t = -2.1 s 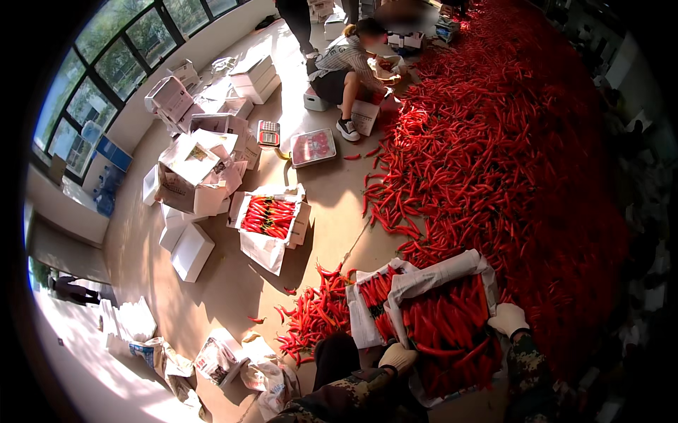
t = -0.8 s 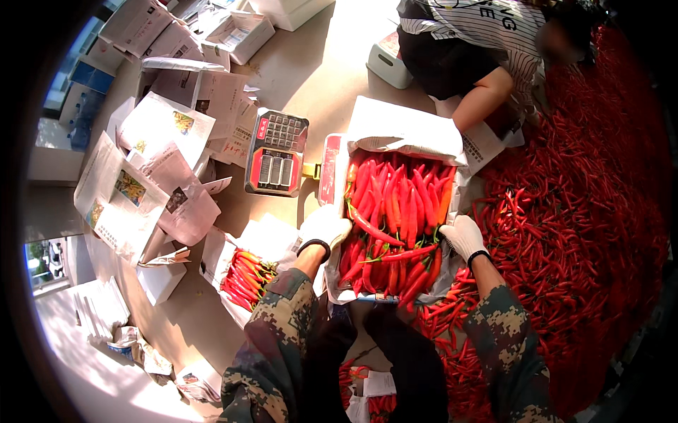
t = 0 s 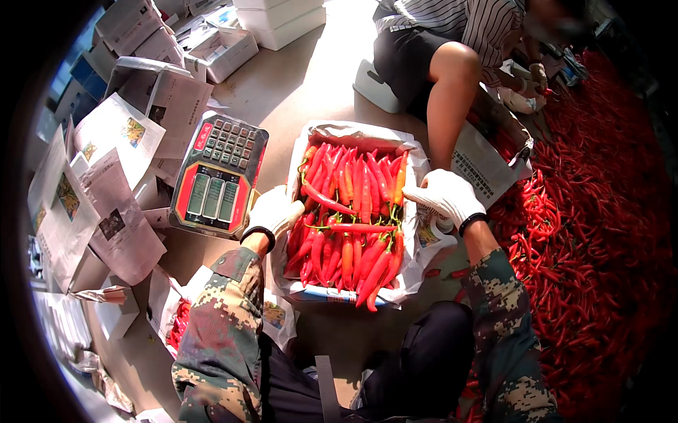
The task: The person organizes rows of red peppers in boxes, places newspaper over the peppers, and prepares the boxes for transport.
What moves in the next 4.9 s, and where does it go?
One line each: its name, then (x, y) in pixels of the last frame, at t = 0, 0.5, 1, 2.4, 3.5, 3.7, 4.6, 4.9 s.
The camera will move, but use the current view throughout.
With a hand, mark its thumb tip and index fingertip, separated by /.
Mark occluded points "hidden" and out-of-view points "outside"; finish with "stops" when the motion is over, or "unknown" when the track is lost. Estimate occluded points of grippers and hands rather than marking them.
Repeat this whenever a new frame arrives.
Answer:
handful of red peppers: (331, 204) (339, 167) (375, 211) (388, 232) (521, 284) hidden hidden hidden
handful of red peppers: hidden hidden hidden hidden hidden hidden (380, 182) (414, 166)
left hand: (297, 205)/(288, 199) (315, 215)/(307, 218) (333, 198)/(324, 205) (368, 268)/(364, 250) (454, 300)/(458, 265) (408, 305)/(413, 284) (302, 194)/(302, 187) (303, 174)/(302, 152)
right hand: (407, 193)/(426, 202) (355, 178)/(357, 174) (387, 216)/(389, 201) (374, 224)/(374, 215) (501, 294)/(513, 283) (503, 322)/(527, 300) (378, 196)/(387, 194) (400, 184)/(407, 189)

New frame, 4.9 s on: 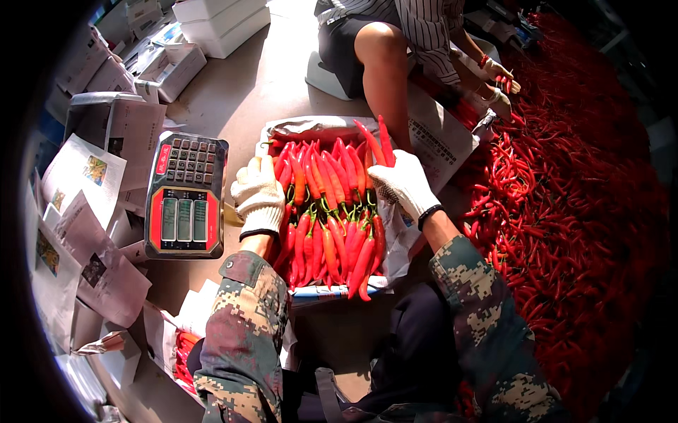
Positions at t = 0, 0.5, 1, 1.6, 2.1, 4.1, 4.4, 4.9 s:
handful of red peppers: (380, 148) (371, 150) (349, 136) (365, 136) (495, 245) hidden hidden hidden
orange-red pepper: (275, 167) (276, 147) (298, 148) hidden hidden hidden hidden hidden
handful of red peppers: hidden hidden hidden hidden hidden (447, 250) (518, 255) hidden
left hand: (269, 176)/(265, 154) (270, 170)/(262, 160) (264, 148)/(261, 136) (281, 191)/(271, 189) (322, 178)/(311, 144) (376, 245)/(347, 222) (368, 355)/(370, 341) (374, 345)/(375, 332)
right hand: (369, 169)/(377, 173) (364, 170)/(372, 173) (341, 158)/(348, 159) (361, 162)/(363, 166) (485, 255)/(487, 254) (455, 222)/(431, 225) (527, 233)/(514, 221) (464, 229)/(474, 210)

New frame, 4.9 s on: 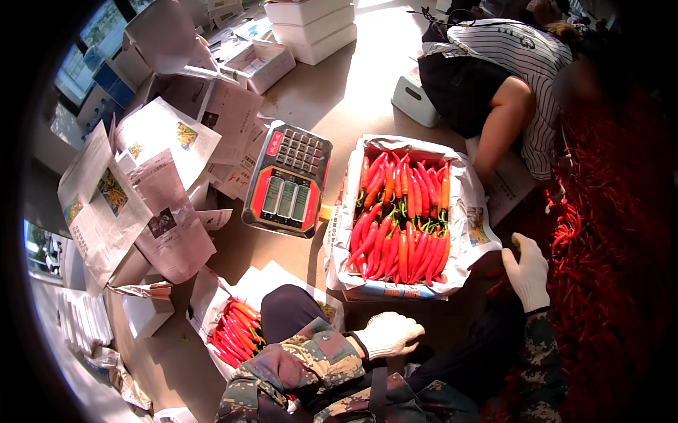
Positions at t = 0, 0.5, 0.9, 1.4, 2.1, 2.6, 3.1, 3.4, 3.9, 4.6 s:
handful of red peppers: hidden hidden (414, 238) (502, 236) hidden hidden hidden hidden hidden hidden
red pepper: hidden hidden hidden hidden hidden hidden hidden (368, 186) (401, 226) hidden
left hand: (414, 346)/(416, 335) (414, 346)/(416, 335) (389, 271)/(380, 243) (408, 255)/(394, 221) (374, 189)/(365, 162) (370, 192)/(368, 166) (362, 193)/(355, 171) (354, 188)/(354, 170) (360, 192)/(358, 171) (402, 205)/(402, 180)
right hand: (508, 254)/(519, 239) (430, 250)/(443, 254) (399, 250)/(409, 250) (501, 241)/(494, 252) (409, 199)/(416, 172) (402, 189)/(405, 168) (384, 185)/(385, 164) (382, 175)/(381, 175) (407, 235)/(421, 230) (520, 285)/(533, 274)

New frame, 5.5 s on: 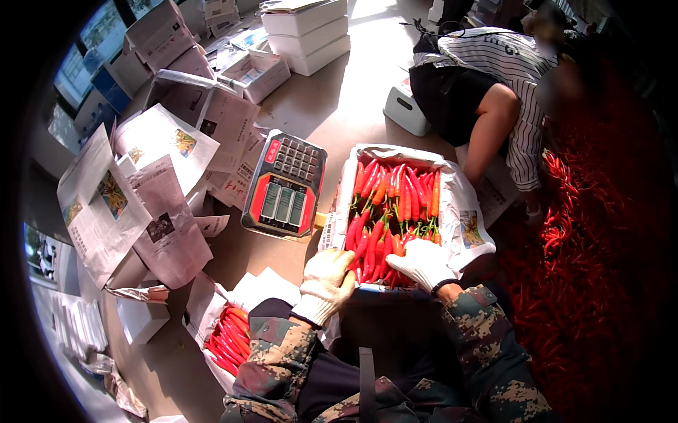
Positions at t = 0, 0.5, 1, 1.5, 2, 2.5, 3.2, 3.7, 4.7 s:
red pepper: (396, 254) (535, 282) hidden hidden hidden hidden hidden hidden hidden
red pepper: hidden hidden hidden (384, 247) (497, 254) hidden hidden hidden hidden
left hand: (351, 271)/(350, 255) (364, 280)/(365, 265) (368, 276)/(370, 263) (355, 259)/(341, 260) (381, 298)/(374, 275) (397, 254)/(383, 219) (418, 361)/(424, 351) (414, 354)/(425, 338) (305, 264)/(314, 272)
right hand: (393, 258)/(410, 259) (540, 265)/(537, 280) (528, 283)/(530, 284) (384, 244)/(395, 245) (493, 249)/(489, 259) (477, 257)/(492, 235) (503, 197)/(495, 195) (498, 197)/(492, 194) (483, 233)/(467, 228)

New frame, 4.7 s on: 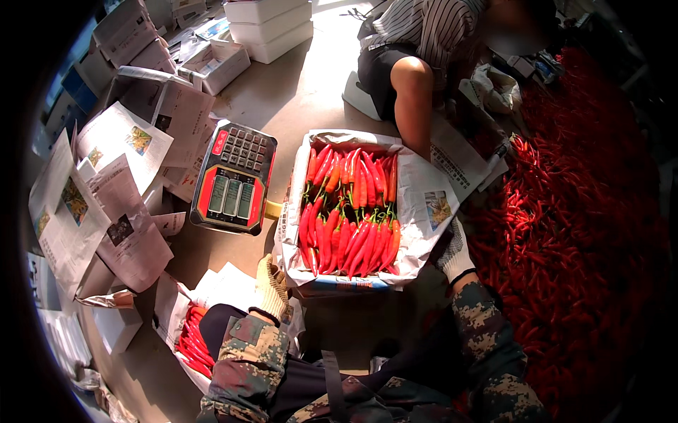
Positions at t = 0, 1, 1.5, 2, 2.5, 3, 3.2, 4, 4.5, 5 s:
newspaper-lined box of red peppers: (350, 210) (337, 212) (359, 214) (343, 230) stops
red pepper: hidden hidden hidden hidden hidden hidden hidden hidden (269, 383) (282, 400)
left hand: (266, 256)/(277, 263) (378, 279)/(379, 283) (373, 331)/(363, 314) (209, 319)/(187, 323) (221, 323)/(198, 317) (210, 333)/(194, 320) (205, 343)/(189, 331) (243, 385)/(221, 380) (280, 387)/(277, 395) (285, 408)/(285, 414)
right hand: (450, 219)/(434, 213) (376, 141)/(370, 137) (385, 141)/(379, 133) (418, 155)/(412, 142) (459, 212)/(452, 198) (218, 334)/(206, 305) (218, 346)/(203, 317) (280, 368)/(262, 340) (258, 366)/(260, 357) (266, 353)/(274, 348)

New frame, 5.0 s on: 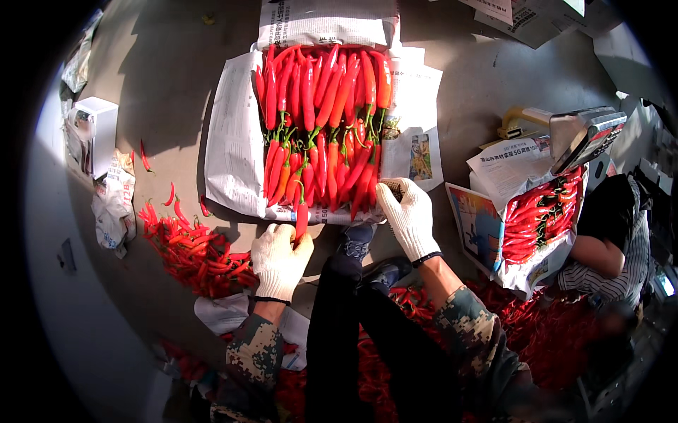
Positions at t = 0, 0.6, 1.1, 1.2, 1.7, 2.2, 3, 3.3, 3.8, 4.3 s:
red pepper: (302, 219) (304, 197) (314, 171) (306, 174) (311, 172) (306, 178) hidden hidden hidden hidden
red pepper: (373, 188) (340, 191) (370, 183) (362, 184) hidden hidden hidden hidden hidden hidden
red pepper: hidden hidden hidden hidden hidden hidden (333, 149) (325, 152) (316, 174) hidden
left hand: (304, 235)/(291, 238) (314, 213)/(300, 217) (322, 192)/(305, 185) (312, 188)/(295, 170) (316, 188)/(303, 166) (336, 200)/(328, 197) (339, 200)/(335, 175) (340, 165)/(319, 149) (330, 226)/(319, 204) (307, 177)/(303, 143)
right hand: (376, 184)/(381, 185) (350, 178)/(353, 185) (357, 212)/(363, 198) (356, 199)/(367, 190) (352, 184)/(362, 177) (350, 171)/(355, 159) (355, 171)/(383, 138) (367, 174)/(382, 150) (363, 182)/(385, 151) (359, 199)/(384, 159)

